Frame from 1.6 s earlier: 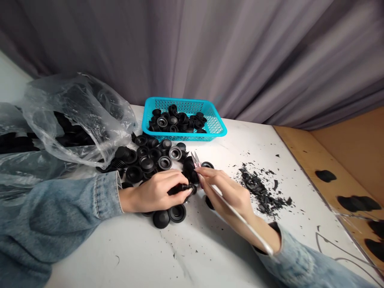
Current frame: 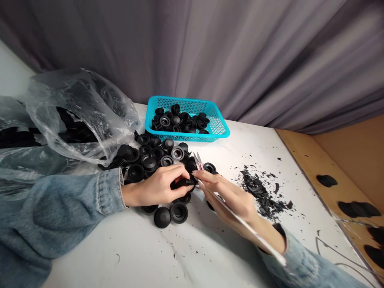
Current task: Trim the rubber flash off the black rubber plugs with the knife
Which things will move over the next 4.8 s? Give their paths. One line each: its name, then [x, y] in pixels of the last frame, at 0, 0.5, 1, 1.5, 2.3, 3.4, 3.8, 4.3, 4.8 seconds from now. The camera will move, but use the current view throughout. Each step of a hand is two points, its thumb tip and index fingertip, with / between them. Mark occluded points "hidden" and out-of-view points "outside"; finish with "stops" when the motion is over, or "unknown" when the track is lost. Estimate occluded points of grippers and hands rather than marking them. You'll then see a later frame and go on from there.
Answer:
knife with white wrapped handle: [245, 224] [258, 199] [234, 208] [230, 205] [231, 200] [229, 234] [194, 275] [200, 271] [200, 271]
black rubber plug: [187, 182] [189, 182] [181, 195] [181, 195] [181, 195] [181, 195] hidden hidden hidden
black rubber plug: hidden hidden [186, 170] [184, 169] [185, 157] hidden hidden hidden hidden
black rubber plug: [213, 202] [213, 202] [213, 202] [213, 202] [213, 202] [217, 209] [175, 227] [172, 218] [174, 224]
left hand: [191, 187]/[188, 186] [190, 184]/[188, 178] [182, 166]/[188, 163] [182, 170]/[187, 161] [184, 165]/[188, 149] [170, 222]/[159, 217] [170, 239]/[182, 197] [174, 250]/[182, 188] [172, 256]/[183, 195]
right hand: [206, 188]/[201, 191] [216, 176]/[216, 182] [220, 173]/[222, 154] [217, 173]/[214, 155] [221, 171]/[220, 152] [216, 211]/[214, 199] [178, 231]/[178, 231] [179, 232]/[183, 225] [181, 235]/[176, 232]

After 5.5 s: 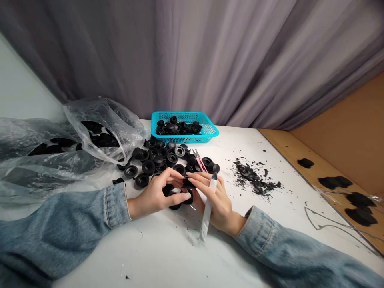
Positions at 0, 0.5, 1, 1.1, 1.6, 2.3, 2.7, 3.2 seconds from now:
knife with white wrapped handle: [208, 207] [203, 214] [202, 212] [206, 213] [204, 214] [206, 215] [211, 215] [223, 199]
black rubber plug: [188, 183] [181, 199] [181, 198] [180, 195] [183, 199] [185, 195] stops
left hand: [188, 196]/[183, 181] [194, 223]/[200, 200] [200, 220]/[208, 204] [199, 215]/[204, 199] [198, 215]/[191, 205] [200, 206]/[177, 193] [203, 215]/[178, 196] [200, 208]/[190, 207]
right hand: [196, 190]/[190, 179] [193, 204]/[182, 187] [190, 206]/[180, 184] [192, 196]/[186, 177] [184, 197]/[198, 201] [185, 193]/[199, 199] [186, 188]/[203, 196] [187, 183]/[206, 191]

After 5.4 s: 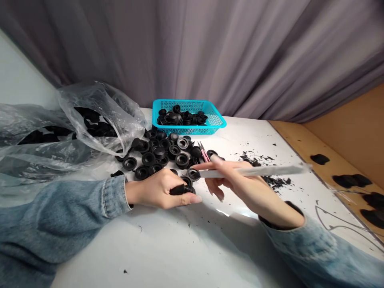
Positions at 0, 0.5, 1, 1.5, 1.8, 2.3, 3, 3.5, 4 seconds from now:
knife with white wrapped handle: hidden [274, 192] [263, 187] [253, 183] [249, 183] [247, 183] [247, 184] [247, 184] [244, 228]
left hand: [198, 198]/[171, 201] [198, 199]/[178, 203] [198, 197]/[191, 204] [198, 195]/[192, 201] [197, 194]/[190, 201] [198, 193]/[192, 199] [197, 193]/[190, 200] [198, 194]/[184, 201] [198, 191]/[175, 194]

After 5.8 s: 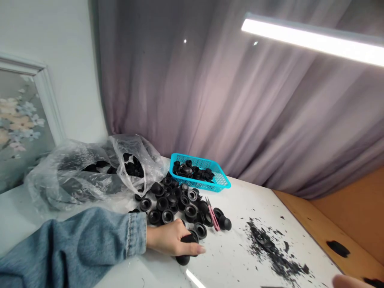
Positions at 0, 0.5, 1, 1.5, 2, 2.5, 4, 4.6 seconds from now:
knife with white wrapped handle: hidden hidden [353, 267] [253, 270] [253, 277] [256, 279] [277, 283] [225, 267]
black rubber plug: hidden [190, 236] [193, 236] [196, 238] [197, 241] [197, 242] [200, 240] [205, 227]

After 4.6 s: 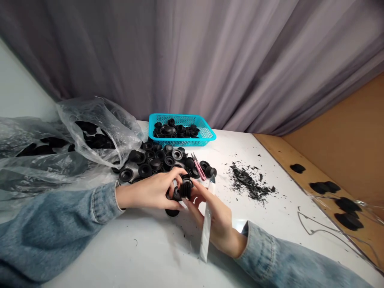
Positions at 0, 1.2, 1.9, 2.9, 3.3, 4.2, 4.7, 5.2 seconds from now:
knife with white wrapped handle: [207, 220] [222, 217] [215, 233] [221, 218] [244, 195] [240, 202] [227, 176] [222, 175]
black rubber plug: [185, 188] [187, 189] [180, 199] [180, 196] [179, 195] [178, 195] [176, 197] [178, 193]
left hand: [184, 209]/[190, 177] [188, 197]/[186, 185] [194, 214]/[175, 197] [188, 203]/[180, 211] [188, 202]/[173, 208] [186, 205]/[192, 200] [185, 201]/[169, 208] [187, 195]/[169, 207]
right hand: [189, 200]/[192, 180] [195, 190]/[192, 175] [188, 201]/[180, 185] [187, 190]/[186, 188] [203, 167]/[187, 172] [195, 187]/[188, 189] [192, 174]/[195, 184] [194, 181]/[189, 182]

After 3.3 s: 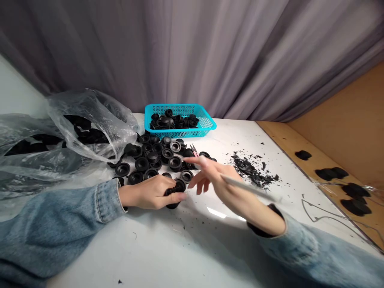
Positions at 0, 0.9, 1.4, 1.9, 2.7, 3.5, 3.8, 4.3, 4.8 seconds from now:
knife with white wrapped handle: [243, 186] [238, 195] [224, 168] [219, 166] [224, 168] [223, 187] [210, 177] [217, 161] [219, 164]
left hand: [185, 196]/[170, 201] [182, 199]/[189, 194] [182, 194]/[165, 203] [183, 189]/[165, 202] [185, 190]/[163, 199] [185, 189]/[165, 200] [186, 186]/[166, 200] [185, 190]/[166, 200] [186, 195]/[169, 196]
right hand: [198, 159]/[183, 164] [190, 181]/[184, 182] [187, 166]/[191, 177] [189, 174]/[185, 175] [184, 181]/[190, 188] [185, 182]/[183, 188] [183, 174]/[185, 181] [181, 176]/[191, 181] [182, 177]/[193, 185]

